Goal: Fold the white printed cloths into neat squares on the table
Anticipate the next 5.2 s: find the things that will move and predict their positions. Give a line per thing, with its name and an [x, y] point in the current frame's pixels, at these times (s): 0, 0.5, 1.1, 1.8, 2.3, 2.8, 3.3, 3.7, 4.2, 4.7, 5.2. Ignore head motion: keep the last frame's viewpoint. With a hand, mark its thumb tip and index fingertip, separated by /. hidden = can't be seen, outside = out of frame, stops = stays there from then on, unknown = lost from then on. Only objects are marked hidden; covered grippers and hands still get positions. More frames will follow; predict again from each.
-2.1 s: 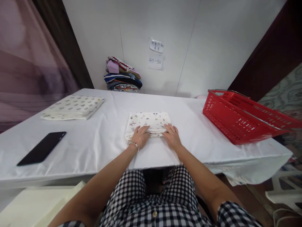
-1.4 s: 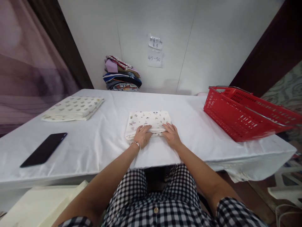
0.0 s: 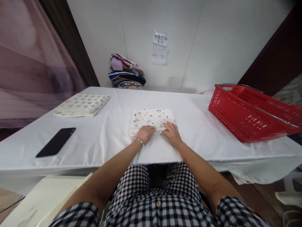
left hand: [152, 130]/[156, 130] [146, 132]/[151, 128] [135, 135]/[142, 129] [137, 140]/[142, 133] [150, 126]/[144, 119] [150, 126]/[145, 121] [148, 120]/[143, 115] unknown
right hand: [164, 132]/[163, 133] [167, 132]/[163, 133] [171, 132]/[166, 130] [177, 132]/[170, 128] [161, 122]/[157, 115] [162, 121]/[165, 115] [152, 115]/[154, 108] [154, 117]/[158, 111] [159, 116]/[163, 111] [155, 124]/[157, 117] [156, 124]/[157, 118]

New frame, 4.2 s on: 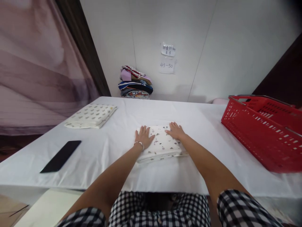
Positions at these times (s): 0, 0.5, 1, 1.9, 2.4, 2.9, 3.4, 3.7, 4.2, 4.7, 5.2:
white cloth with colorful animal and plant print: [160, 143] [160, 143] [160, 143] [160, 143] [159, 144] [159, 142] [158, 151] [158, 148] stops
left hand: [154, 136]/[149, 128] [161, 142]/[156, 133] [163, 150]/[158, 140] [147, 161]/[153, 152] [144, 158]/[152, 150] [140, 151]/[150, 142] [128, 123]/[133, 110] [140, 128]/[141, 127] [142, 131]/[141, 130] [147, 132]/[147, 132] [146, 130]/[145, 131]
right hand: [165, 130]/[169, 124] [161, 139]/[163, 131] [161, 140]/[163, 132] [165, 140]/[165, 133] [183, 154]/[173, 147] [185, 148]/[175, 141] [195, 123]/[190, 110] [175, 127]/[174, 124] [173, 131]/[173, 126] [165, 132]/[165, 132] [165, 129]/[165, 130]

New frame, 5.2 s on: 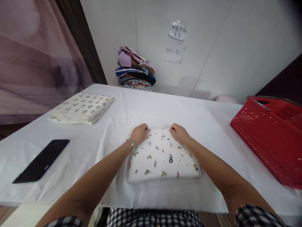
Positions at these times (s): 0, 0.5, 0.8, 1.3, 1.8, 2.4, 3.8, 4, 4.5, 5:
left hand: [148, 130]/[148, 131] [148, 129]/[148, 129] [162, 143]/[161, 132] [161, 141]/[159, 130] [151, 136]/[146, 126] unknown
right hand: [171, 130]/[170, 131] [169, 129]/[169, 131] [169, 129]/[169, 131] [167, 139]/[168, 128] [170, 136]/[171, 126] [180, 128]/[182, 131] [157, 137]/[159, 126] [159, 137]/[163, 128] [171, 133]/[176, 125] [175, 130]/[173, 129]

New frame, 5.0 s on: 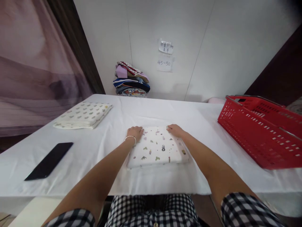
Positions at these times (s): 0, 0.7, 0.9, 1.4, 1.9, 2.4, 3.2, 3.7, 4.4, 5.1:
white cloth with colorful animal and plant print: [156, 146] [158, 148] [157, 148] [157, 148] [156, 126] [156, 139] stops
left hand: [143, 129]/[142, 129] [146, 131]/[151, 127] [149, 131]/[152, 126] [149, 130]/[147, 127] [145, 138]/[149, 135] [150, 150]/[150, 145] [151, 147]/[153, 146] [151, 149]/[153, 147] [132, 154]/[129, 146] [129, 152]/[128, 146]
right hand: [167, 129]/[167, 128] [169, 134]/[168, 130] [169, 132]/[168, 128] [173, 127]/[170, 122] [177, 135]/[171, 132] [172, 148]/[170, 146] [173, 148]/[172, 148] [173, 149]/[170, 148] [173, 151]/[171, 149] [174, 152]/[171, 149]

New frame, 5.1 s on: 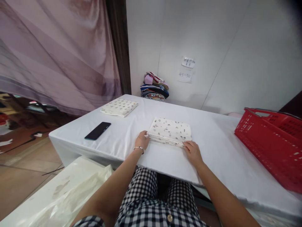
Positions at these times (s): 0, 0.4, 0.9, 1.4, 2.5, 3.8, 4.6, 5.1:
left hand: [147, 138]/[148, 134] [149, 136]/[149, 134] [156, 138]/[158, 131] [159, 143]/[162, 136] [164, 144]/[167, 137] stops
right hand: [185, 146]/[182, 144] [185, 147]/[182, 144] [186, 146]/[182, 144] [177, 140]/[174, 135] [199, 145]/[197, 147] [188, 141]/[193, 144] [186, 140]/[190, 143] [187, 139]/[191, 141]

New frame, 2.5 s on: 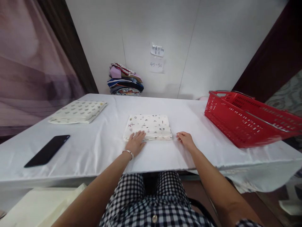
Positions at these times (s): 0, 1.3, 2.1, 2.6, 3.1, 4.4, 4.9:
right hand: [177, 134]/[176, 136] [167, 133]/[172, 135] [165, 133]/[169, 135] [166, 132]/[169, 132] [165, 134]/[170, 137] [166, 134]/[170, 137] [169, 135]/[173, 136]

